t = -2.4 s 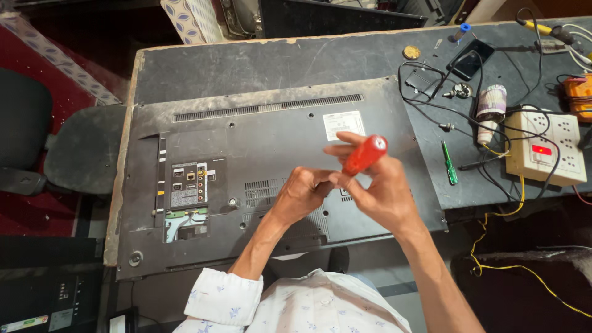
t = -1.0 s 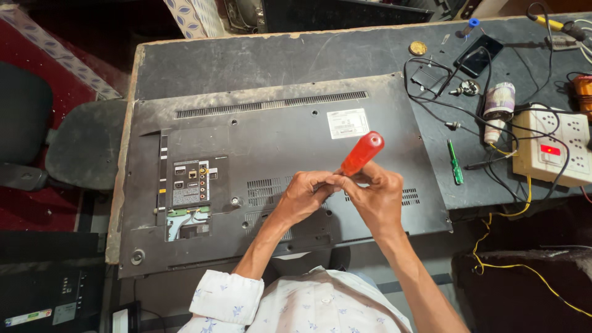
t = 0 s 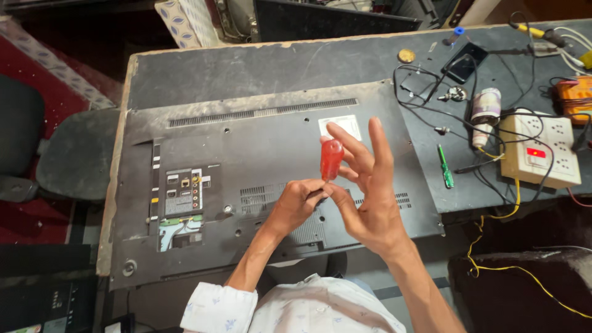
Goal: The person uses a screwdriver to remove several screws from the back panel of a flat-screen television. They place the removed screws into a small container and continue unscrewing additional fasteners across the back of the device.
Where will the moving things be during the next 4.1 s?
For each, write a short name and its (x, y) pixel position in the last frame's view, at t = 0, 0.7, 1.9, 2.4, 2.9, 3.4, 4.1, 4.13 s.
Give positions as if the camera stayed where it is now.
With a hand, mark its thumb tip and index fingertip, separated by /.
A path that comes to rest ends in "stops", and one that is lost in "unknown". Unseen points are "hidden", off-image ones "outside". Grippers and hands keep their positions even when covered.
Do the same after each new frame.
red-handled screwdriver: (328, 174) (337, 187) (451, 130) (301, 167) (312, 150) (301, 142) (200, 81) (201, 81)
bolt with black spacer: hidden (318, 202) (322, 199) (314, 194) (305, 189) (305, 189) hidden hidden
bolt with black spacer: (441, 130) (441, 130) hidden hidden (213, 119) (222, 133) stops
left hand: (327, 193)/(330, 189) (326, 204)/(328, 187) (328, 206)/(328, 189) (275, 170)/(284, 154) (224, 123)/(224, 115) (231, 136)/(232, 125) stops
right hand: (329, 188)/(364, 131) (335, 184)/(341, 161) (442, 131)/(448, 136) (290, 167)/(297, 164) (286, 150)/(298, 138) (277, 144)/(291, 121) (202, 83)/(190, 37) (202, 83)/(190, 38)

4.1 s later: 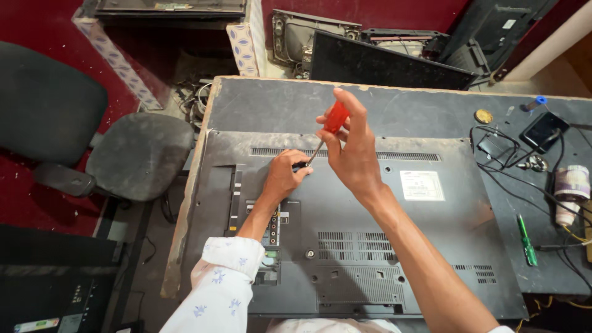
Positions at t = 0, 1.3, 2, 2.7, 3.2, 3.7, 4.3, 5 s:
red-handled screwdriver: (329, 130) (320, 124) (313, 124) (314, 125) (316, 123) (315, 124) (310, 125) (396, 114)
bolt with black spacer: (301, 166) (300, 165) (298, 165) (299, 164) (299, 164) (300, 164) (300, 164) (324, 160)
right hand: (324, 130)/(338, 91) (304, 128)/(323, 82) (302, 126)/(310, 79) (303, 122)/(307, 79) (307, 124)/(313, 76) (303, 126)/(311, 78) (305, 122)/(310, 83) (382, 119)/(422, 89)

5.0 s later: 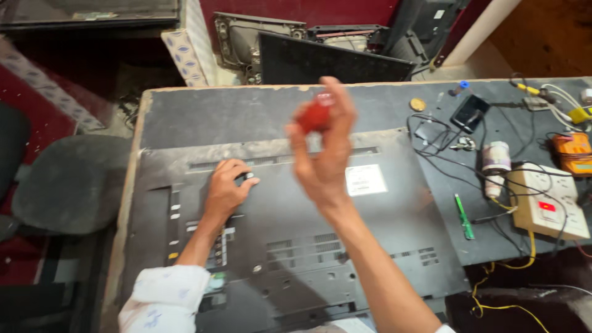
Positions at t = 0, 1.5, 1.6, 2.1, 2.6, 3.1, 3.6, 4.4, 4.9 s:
red-handled screwdriver: (307, 124) (487, 140) (466, 143) (367, 184) (379, 144) (366, 140) (366, 140) (360, 134) (362, 134)
bolt with black spacer: (454, 147) hidden hidden hidden (332, 173) (324, 170) (325, 170) (326, 169) (329, 168)
left hand: (256, 181)/(249, 173) (258, 182)/(255, 175) (258, 181)/(255, 174) (261, 185)/(258, 177) (334, 178)/(331, 162) (335, 174)/(333, 165) (336, 174)/(333, 165) (330, 173)/(336, 161) (343, 159)/(343, 152)
right hand: (297, 129)/(325, 97) (474, 140)/(477, 143) (449, 142)/(451, 140) (329, 168)/(336, 163) (372, 147)/(383, 107) (366, 128)/(371, 97) (366, 126)/(369, 97) (346, 125)/(356, 87) (354, 131)/(363, 91)

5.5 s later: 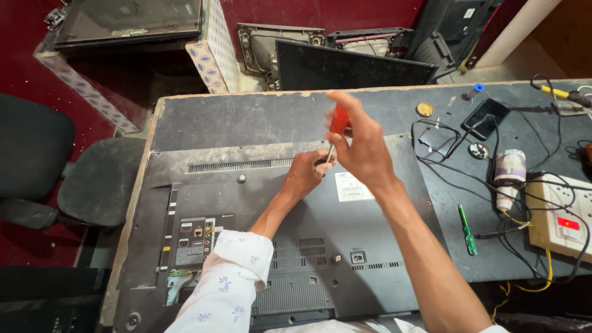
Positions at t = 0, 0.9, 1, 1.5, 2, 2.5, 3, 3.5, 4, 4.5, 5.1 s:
red-handled screwdriver: (335, 135) (333, 136) (336, 133) (334, 136) (338, 135) (336, 135) (334, 135) outside outside outside (441, 196)
black plastic cover plate: (435, 139) (435, 139) (435, 139) (435, 139) (435, 139) (435, 139) (435, 139) (435, 139) (438, 140) (432, 140) (295, 150)
bolt with black spacer: (322, 167) (321, 172) (322, 172) (322, 173) (320, 172) (319, 173) (328, 169) (337, 164) stops
left hand: (330, 164)/(333, 155) (331, 178)/(326, 168) (331, 178)/(326, 168) (331, 177)/(326, 168) (330, 176)/(325, 166) (329, 177)/(325, 167) (331, 174)/(329, 162) (393, 154)/(398, 141) (443, 140)/(436, 122) (439, 128)/(434, 125) (291, 157)/(282, 146)
right hand: (326, 133)/(333, 89) (322, 133)/(331, 91) (323, 131)/(330, 87) (322, 135)/(330, 89) (324, 134)/(336, 91) (326, 137)/(326, 100) (323, 143)/(320, 111) (508, 164)/outside (541, 213)/outside (535, 207)/outside (420, 222)/(447, 230)

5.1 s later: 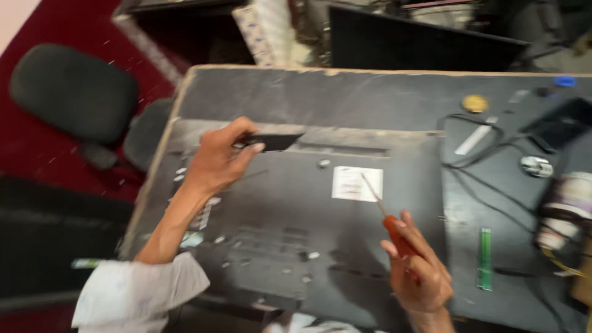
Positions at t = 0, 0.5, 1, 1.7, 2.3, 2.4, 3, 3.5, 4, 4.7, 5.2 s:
red-handled screwdriver: (389, 221) (364, 226) (373, 219) stops
black plastic cover plate: (271, 142) (163, 236) (163, 248) (181, 242) (179, 240) (178, 240) (177, 241) (157, 244) (177, 226) (185, 237) (178, 238)
left hand: (260, 148)/(253, 136) (133, 245)/(135, 240) (147, 251)/(142, 251) (155, 248)/(151, 234) (156, 250)/(154, 238) (156, 250)/(154, 239) (161, 253)/(146, 228) (141, 257)/(135, 230) (158, 251)/(159, 232) (161, 232)/(166, 216) (165, 238)/(165, 224)
right hand: (386, 242)/(411, 259) (337, 248)/(331, 236) (159, 270)/(166, 241) (186, 261)/(191, 252) (184, 259)/(189, 250) (183, 260)/(187, 250) (184, 261)/(182, 250) (180, 240)/(172, 234) (184, 243)/(190, 225) (198, 239)/(196, 220) (188, 246)/(183, 230)

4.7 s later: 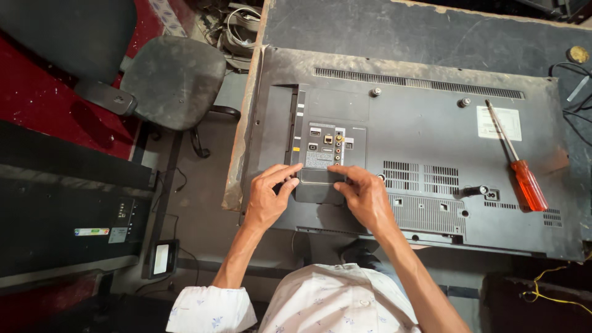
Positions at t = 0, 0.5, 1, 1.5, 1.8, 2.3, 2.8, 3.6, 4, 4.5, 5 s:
small round white lid holding screws: hidden hidden hidden outside outside outside outside (482, 150) (483, 151) (468, 153) (487, 148)
left hand: (296, 181)/(300, 164) (302, 187)/(302, 172) (319, 212)/(313, 178) (326, 218)/(320, 177) (317, 211)/(309, 174) (334, 179)/(327, 152) (329, 179)/(320, 158) (397, 167)/(386, 146) (465, 157)/(470, 138) (458, 157)/(461, 141) (485, 163)/(492, 143)
right hand: (336, 188)/(332, 168) (334, 195)/(329, 177) (323, 220)/(329, 187) (345, 245)/(353, 216) (482, 215)/(485, 212) outside outside (489, 174)/(485, 169) (494, 161)/(492, 153) (470, 157)/(469, 154) (486, 158)/(480, 150)

